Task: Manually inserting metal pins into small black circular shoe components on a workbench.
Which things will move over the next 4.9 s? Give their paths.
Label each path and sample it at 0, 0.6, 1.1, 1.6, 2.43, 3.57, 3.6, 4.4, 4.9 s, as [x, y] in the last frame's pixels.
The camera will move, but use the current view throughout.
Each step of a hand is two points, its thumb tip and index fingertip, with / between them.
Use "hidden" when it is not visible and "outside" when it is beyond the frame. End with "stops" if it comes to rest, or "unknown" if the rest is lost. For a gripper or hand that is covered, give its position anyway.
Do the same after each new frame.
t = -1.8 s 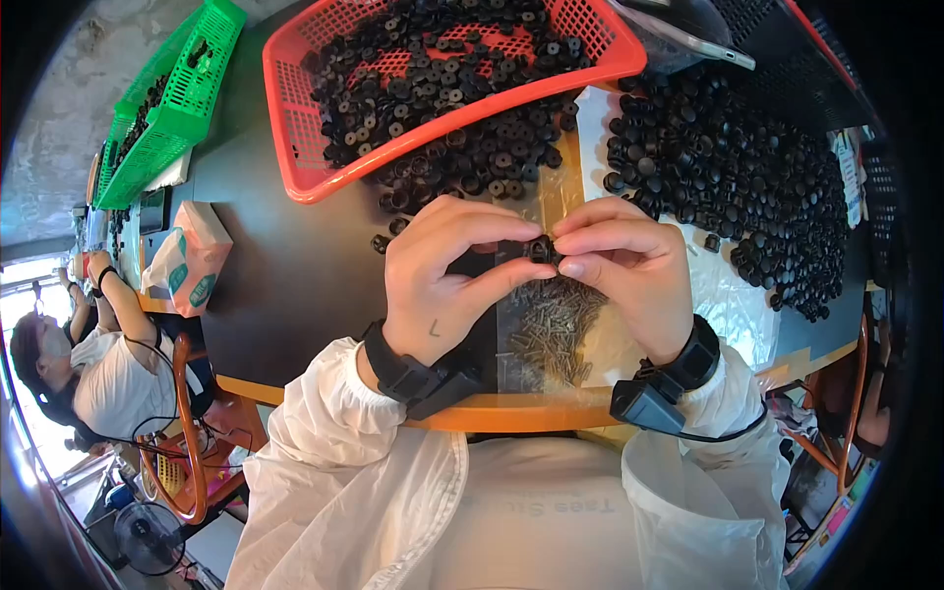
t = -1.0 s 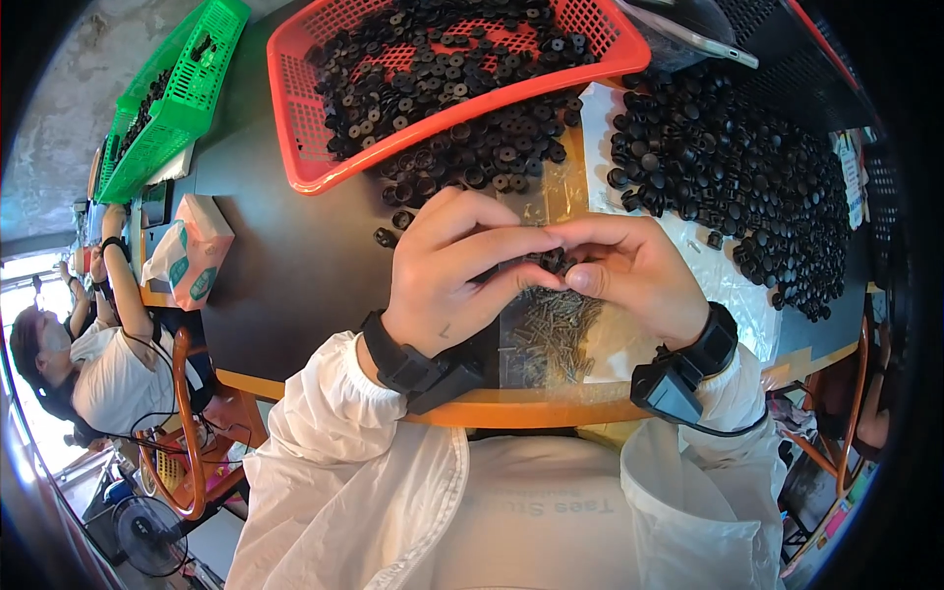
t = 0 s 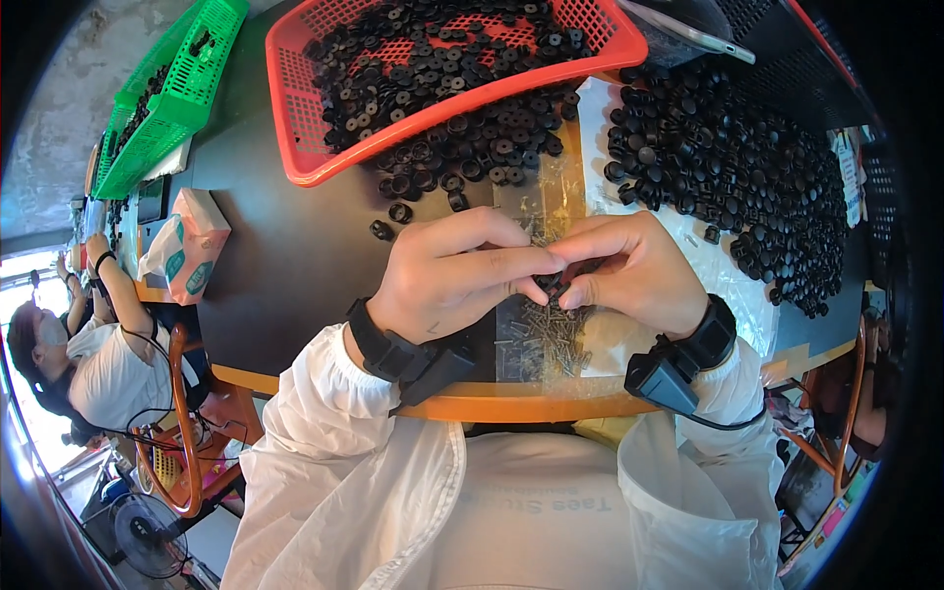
small black round insert: hidden hidden hidden hidden hidden [561, 203] [562, 207] [544, 234] [552, 223]
left hand: [533, 285]/[553, 261] [533, 285]/[546, 267] [538, 292]/[547, 256] [545, 299]/[548, 279] [487, 239]/[504, 201] [507, 252]/[511, 231] [506, 251]/[511, 230] [509, 242]/[511, 229] [513, 235]/[518, 214]
right hand: [560, 302]/[531, 262] [568, 281]/[539, 254] [560, 291]/[530, 257] [562, 308]/[544, 277] [718, 150]/[715, 112] [567, 219]/[565, 186] [566, 222]/[565, 188] [547, 253]/[545, 218] [553, 243]/[562, 202]

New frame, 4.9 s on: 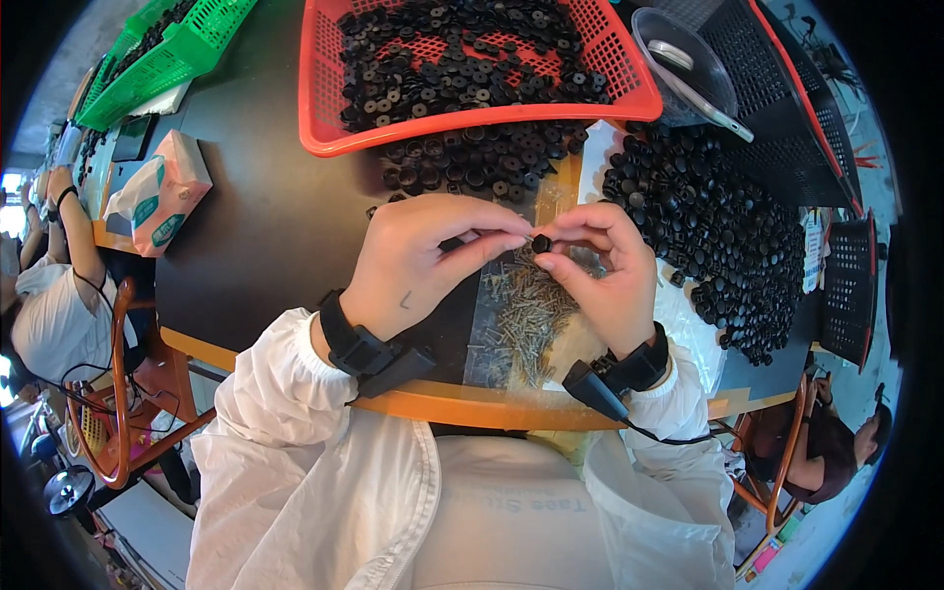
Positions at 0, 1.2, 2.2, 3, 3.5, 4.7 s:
small black round insert: [541, 243] [562, 228] [549, 233] [549, 243] [546, 247] [546, 261]
thin metal pin: [531, 239] [554, 226] [539, 229] [540, 240] hidden hidden
black round cap: hidden hidden [404, 220] [524, 238] [521, 243] [529, 260]
left hand: [505, 248]/[514, 229] [482, 210]/[494, 185] [409, 235]/[402, 205] [520, 260]/[523, 218] [518, 268]/[530, 223] [532, 289]/[527, 240]
right hand: [539, 262]/[554, 226] [559, 245]/[568, 214] [547, 248]/[551, 222] [545, 260]/[554, 228] [542, 265]/[551, 235] [535, 278]/[546, 249]

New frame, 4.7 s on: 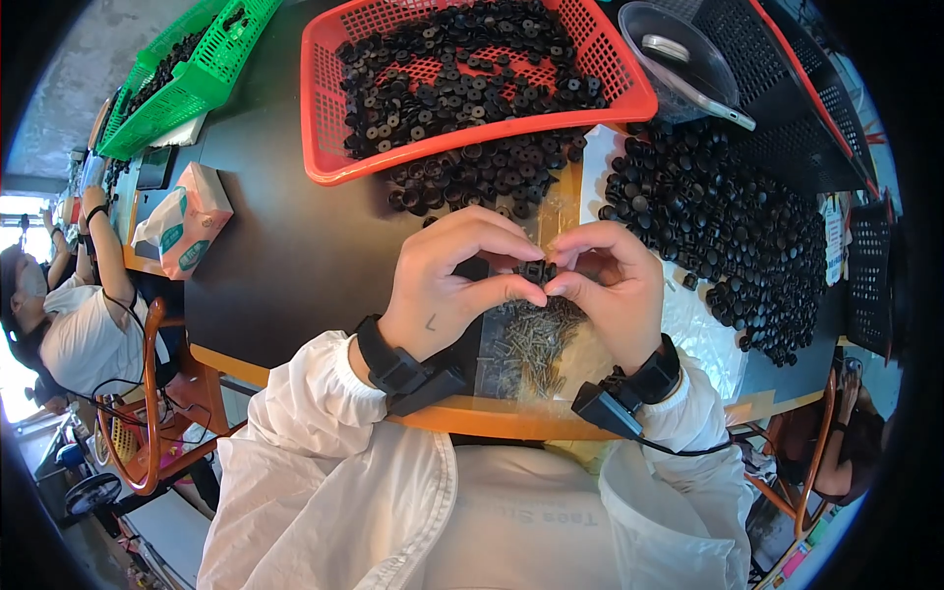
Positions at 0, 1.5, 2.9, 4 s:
left hand: [537, 300]/[528, 252] [538, 329]/[555, 293] [392, 213]/[375, 194] [469, 270]/[465, 231]
right hand: [540, 289]/[550, 259] [540, 334]/[528, 287] [755, 199]/[766, 166] [534, 240]/[522, 210]

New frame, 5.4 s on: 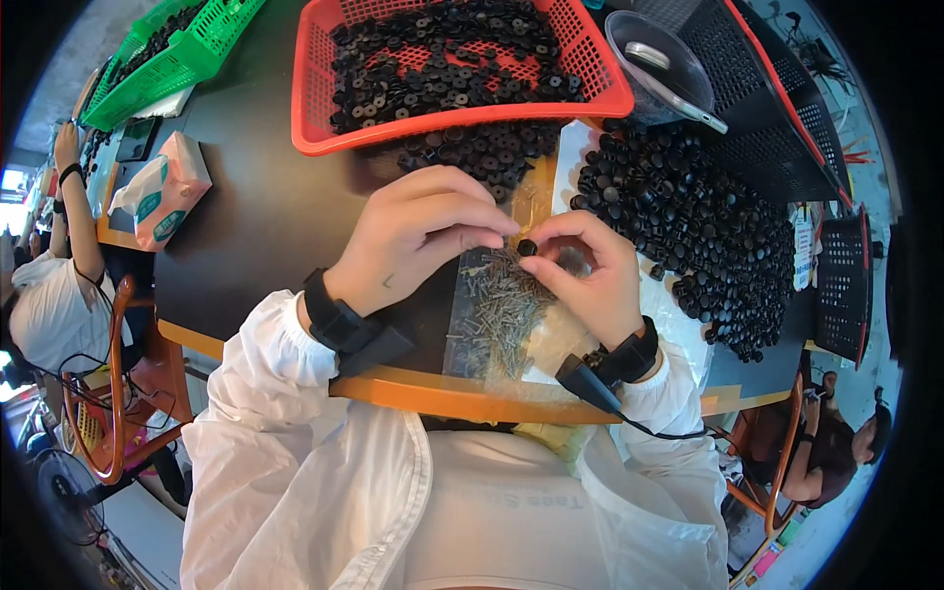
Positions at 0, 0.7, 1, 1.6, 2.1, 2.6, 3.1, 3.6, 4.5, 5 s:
small black round insert: [527, 248] [524, 258] [525, 262] [541, 236] [528, 240] [515, 249] [510, 254] [514, 259] [507, 274] hidden
thin metal pin: hidden [514, 259] [516, 261] [536, 237] [522, 240] [504, 247] hidden hidden hidden hidden
black round cap: hidden hidden hidden hidden hidden [490, 237] [496, 252] [502, 258] [497, 271] [499, 288]
left hand: [490, 251]/[502, 233] [498, 260]/[511, 245] [500, 263]/[512, 248] [465, 241]/[453, 196] [449, 221]/[447, 201] [487, 259]/[485, 216] [494, 277]/[507, 205] [500, 283]/[494, 182] [493, 286]/[487, 202] [487, 325]/[494, 267]
right hand: [523, 268]/[531, 233] [518, 279]/[522, 242] [519, 278]/[521, 243] [533, 261]/[544, 218] [523, 263]/[535, 230] [512, 268]/[521, 239] [506, 270]/[511, 242] [508, 276]/[518, 245] [508, 288]/[515, 262] [498, 315]/[494, 274]

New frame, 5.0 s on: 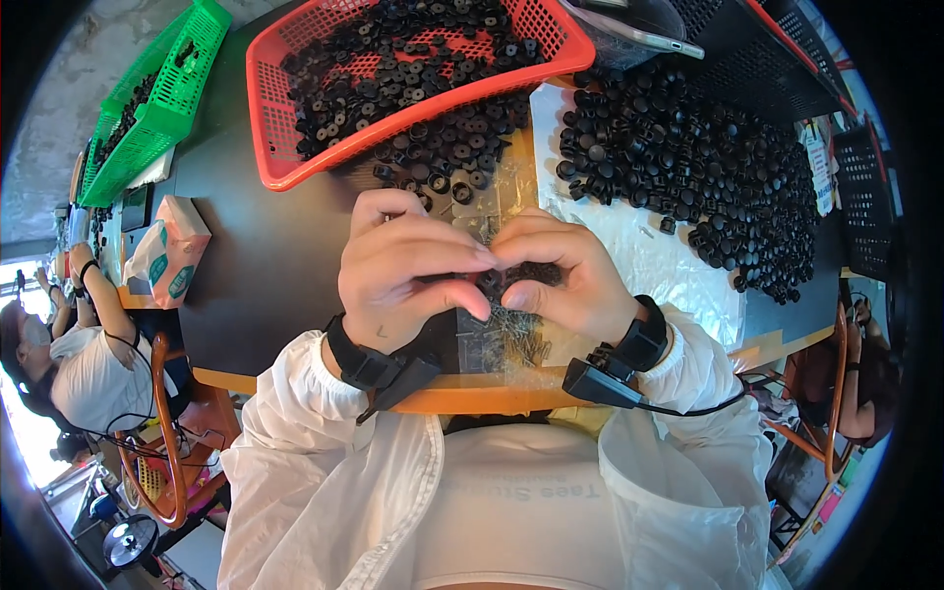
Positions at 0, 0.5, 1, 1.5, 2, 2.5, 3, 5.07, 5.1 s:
black round cap: [493, 280] [503, 311] [518, 340] [546, 241] hidden hidden hidden hidden hidden
small black round insert: hidden hidden hidden hidden hidden hidden [506, 185] [498, 237] [497, 235]
left hand: [486, 320]/[480, 260] [502, 344]/[502, 288] [503, 367]/[519, 320] [499, 330]/[497, 260] [446, 242]/[479, 227] [467, 240]/[467, 229] [462, 222]/[459, 205] [476, 241]/[467, 192] [476, 240]/[467, 192]
right hand: [497, 308]/[486, 266] [493, 327]/[500, 297] [503, 373]/[509, 346] [532, 248]/[531, 219] [535, 187]/[516, 163] [502, 187]/[499, 157] [509, 201]/[505, 177] [500, 253]/[507, 224] [500, 253]/[506, 225]

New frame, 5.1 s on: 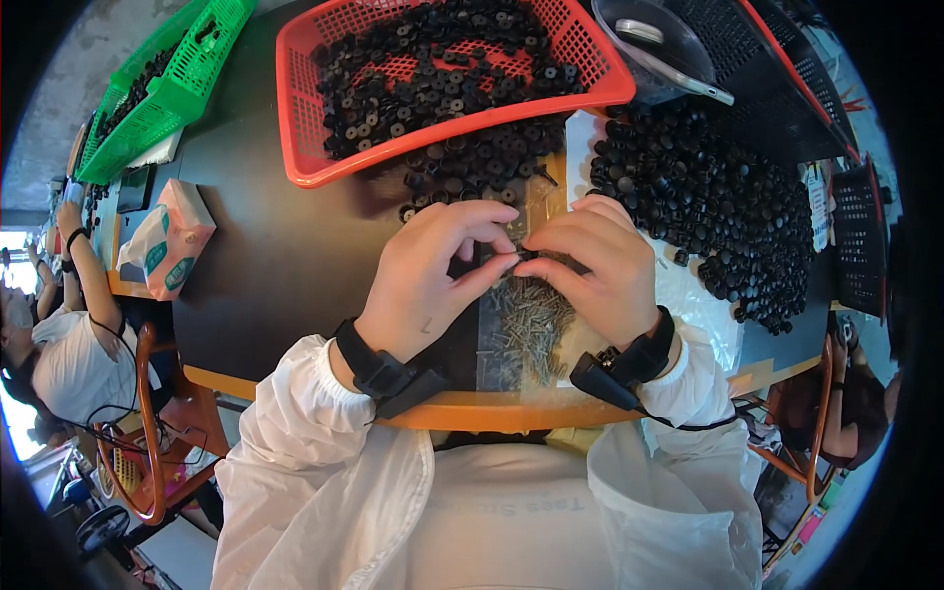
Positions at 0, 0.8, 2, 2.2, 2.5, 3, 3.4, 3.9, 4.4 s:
small black round insert: [527, 255] [531, 259] [527, 252] [521, 260] [518, 260] [516, 259] [520, 268] stops
left hand: [504, 259]/[504, 211] [512, 279]/[496, 222] [511, 286]/[498, 240] [514, 289]/[500, 242] [512, 288]/[496, 238] [513, 288]/[488, 240] [509, 290]/[488, 247] [509, 286]/[497, 245] [507, 288]/[499, 250]
right hand: [527, 274]/[537, 247] [532, 281]/[526, 245] [527, 271]/[529, 236] [528, 274]/[528, 244] [526, 276]/[524, 245] [520, 276]/[522, 241] [523, 283]/[527, 251] [518, 292]/[518, 251] [519, 295]/[520, 259]

